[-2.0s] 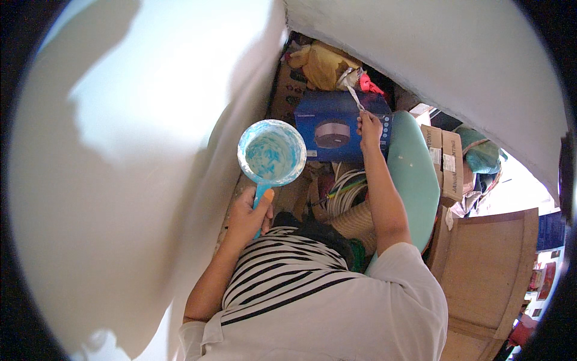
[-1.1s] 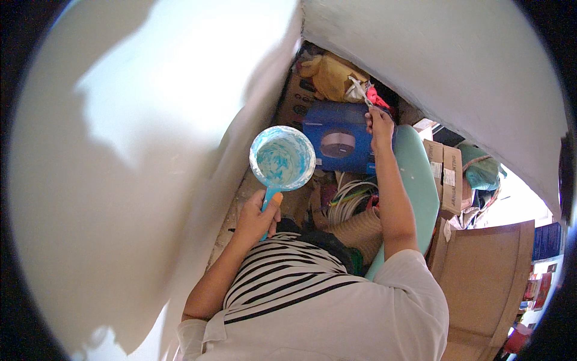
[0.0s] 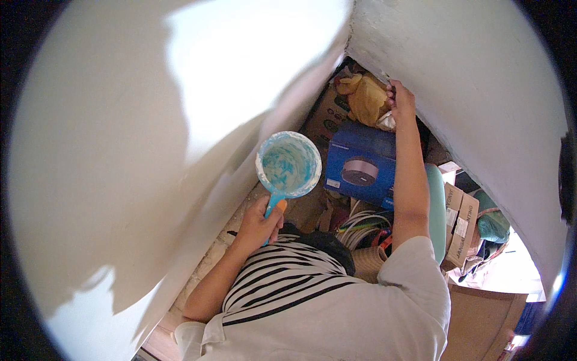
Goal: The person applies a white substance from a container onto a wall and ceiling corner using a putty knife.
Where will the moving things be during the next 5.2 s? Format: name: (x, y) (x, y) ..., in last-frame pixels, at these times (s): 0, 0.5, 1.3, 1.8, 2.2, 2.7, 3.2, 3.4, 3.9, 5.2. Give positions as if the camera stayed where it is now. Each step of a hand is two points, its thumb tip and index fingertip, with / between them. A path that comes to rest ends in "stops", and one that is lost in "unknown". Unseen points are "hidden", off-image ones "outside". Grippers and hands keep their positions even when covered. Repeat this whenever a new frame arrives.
blue plastic dipper of putty: (288, 167) (290, 168) (290, 169) (290, 170) (290, 170) (291, 170) (296, 167) (296, 166) (301, 168) (295, 169)
putty knife: (386, 77) (402, 85) (397, 86) (381, 81) (389, 70) (391, 80) (398, 81) (403, 115) (314, 178) (321, 192)
right hand: (391, 80)/(392, 84) (407, 86)/(407, 91) (405, 91)/(403, 94) (391, 96)/(393, 86) (398, 87)/(397, 75) (397, 94)/(397, 83) (405, 100)/(406, 88) (416, 145)/(422, 132) (322, 201)/(327, 187) (339, 214)/(340, 204)

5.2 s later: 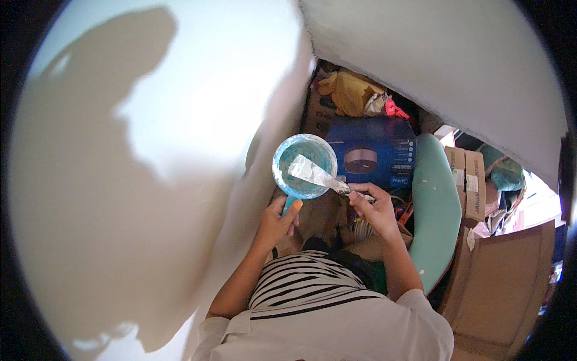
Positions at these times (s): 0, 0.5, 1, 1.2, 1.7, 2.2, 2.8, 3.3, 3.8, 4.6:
blue plastic dipper of putty: (304, 170) (304, 174) (301, 175) (302, 176) (302, 175) (300, 175) (300, 177) (298, 179) stops
putty knife: (332, 183) (343, 166) (350, 141) (347, 130) (335, 76) (331, 63) (315, 57) (308, 52) (308, 47) (319, 63)
left hand: (300, 202)/(297, 211) (300, 205)/(297, 215) (298, 205)/(296, 214) (298, 206)/(295, 217) (299, 206)/(296, 217) (299, 206)/(297, 218) (299, 206)/(297, 220) (297, 208)/(294, 221) stops
right hand: (352, 197)/(351, 189) (360, 187)/(361, 176) (362, 157)/(362, 150) (357, 144)/(357, 137) (342, 83)/(338, 84) (335, 63)/(334, 68) (319, 56)/(316, 57) (309, 46)/(310, 47) (310, 46)/(310, 48) (316, 64)/(315, 66)

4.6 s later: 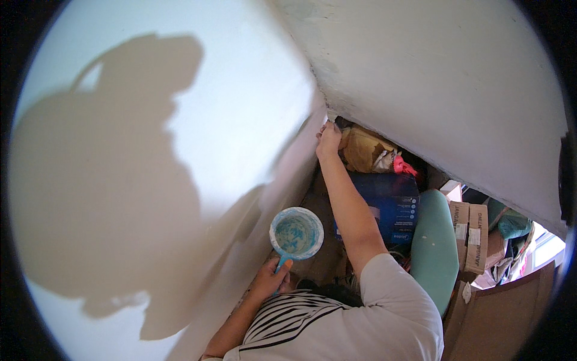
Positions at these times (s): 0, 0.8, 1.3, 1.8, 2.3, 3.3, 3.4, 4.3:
blue plastic dipper of putty: (296, 235) (296, 236) (295, 237) (296, 237) (302, 232) (311, 224) stops
putty knife: (329, 120) (326, 112) (328, 113) (326, 111) (336, 136) (322, 239) (320, 241) (323, 218)
left hand: (290, 262)/(288, 272) (290, 263)/(288, 273) (291, 263)/(287, 273) (291, 264)/(287, 274) (295, 260)/(293, 268) (299, 259)/(295, 258) (300, 260)/(295, 257) (302, 255)/(295, 258)
right hand: (326, 122)/(325, 123) (321, 117)/(320, 118) (324, 115)/(323, 118) (321, 113)/(321, 116) (342, 152)/(339, 141) (329, 257)/(331, 242) (326, 259)/(329, 243) (333, 239)/(327, 221)

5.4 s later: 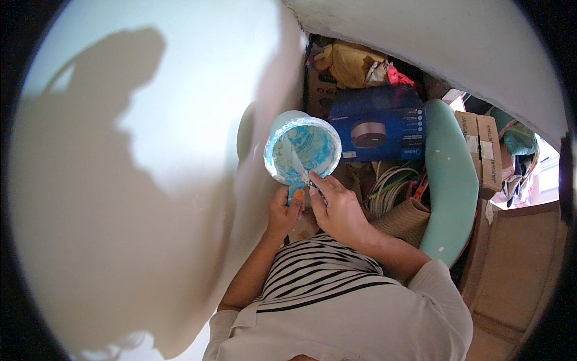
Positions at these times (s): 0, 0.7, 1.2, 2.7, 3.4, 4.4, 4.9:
blue plastic dipper of putty: (302, 152) (306, 152) (306, 152) (303, 164) (294, 168) stops
putty knife: (306, 178) (301, 185) (306, 183) (321, 82) (302, 42) (293, 30) (290, 29)
left hand: (301, 192)/(300, 187) (301, 197)/(299, 189) (306, 193)/(301, 190) (303, 192)/(302, 205) (297, 198)/(298, 216) (294, 197)/(293, 212) (292, 199)/(291, 211)
right hand: (315, 195)/(316, 174) (310, 205)/(312, 182) (318, 204)/(313, 185) (327, 96)/(319, 91) (298, 43)/(296, 47) (295, 26)/(296, 25) (289, 29)/(287, 30)

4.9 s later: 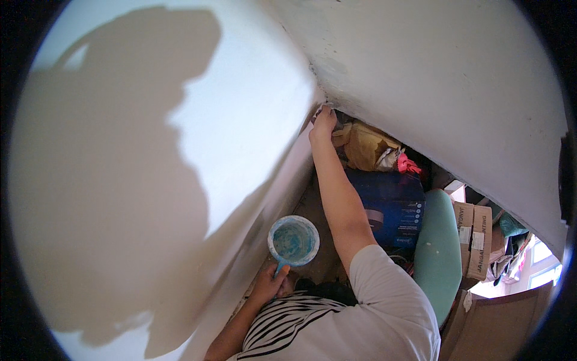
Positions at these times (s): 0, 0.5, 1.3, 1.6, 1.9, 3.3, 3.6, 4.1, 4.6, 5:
putty knife: (325, 106) (330, 124) (332, 110) (334, 124) (337, 116) (327, 105) (328, 115) (338, 120) (333, 105) (326, 101)
right hand: (324, 106)/(321, 106) (328, 127)/(326, 127) (328, 112)/(326, 114) (332, 124)/(331, 124) (334, 117)/(333, 119) (327, 105)/(325, 106) (324, 119)/(322, 120) (340, 122)/(339, 124) (333, 107)/(330, 108) (328, 98)/(325, 98)

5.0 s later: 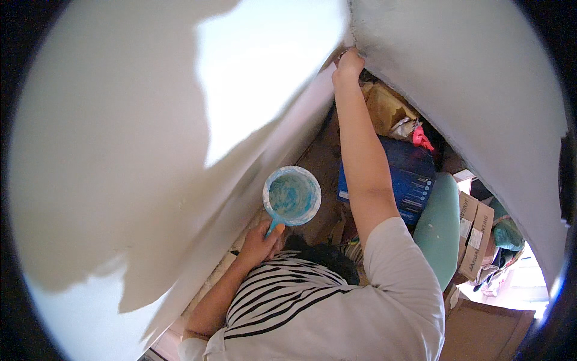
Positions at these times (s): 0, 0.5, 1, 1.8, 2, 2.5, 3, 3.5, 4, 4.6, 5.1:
blue plastic dipper of putty: (291, 198) (296, 201) (295, 201) (291, 201) (292, 201) (294, 195) (300, 188) (302, 191) (301, 192) (301, 191) (306, 196)
putty knife: (350, 49) (351, 44) (361, 73) (351, 62) (358, 74) (371, 79) (328, 219) (315, 196) (312, 195) (309, 194) (321, 198)
left hand: (283, 225)/(276, 238) (284, 229)/(279, 237) (283, 229)/(277, 240) (278, 231)/(277, 237) (281, 229)/(277, 237) (280, 225)/(277, 234) (283, 218)/(283, 226) (285, 224)/(285, 229) (286, 226)/(283, 228) (284, 225)/(283, 227) (285, 226)/(280, 232)
right hand: (352, 46)/(349, 46) (348, 40)/(342, 40) (356, 72)/(354, 74) (340, 62)/(337, 63) (352, 72)/(348, 74) (377, 90)/(370, 87) (349, 242)/(352, 227) (324, 207)/(330, 201) (319, 205)/(325, 196) (321, 201)/(320, 193) (339, 205)/(334, 200)

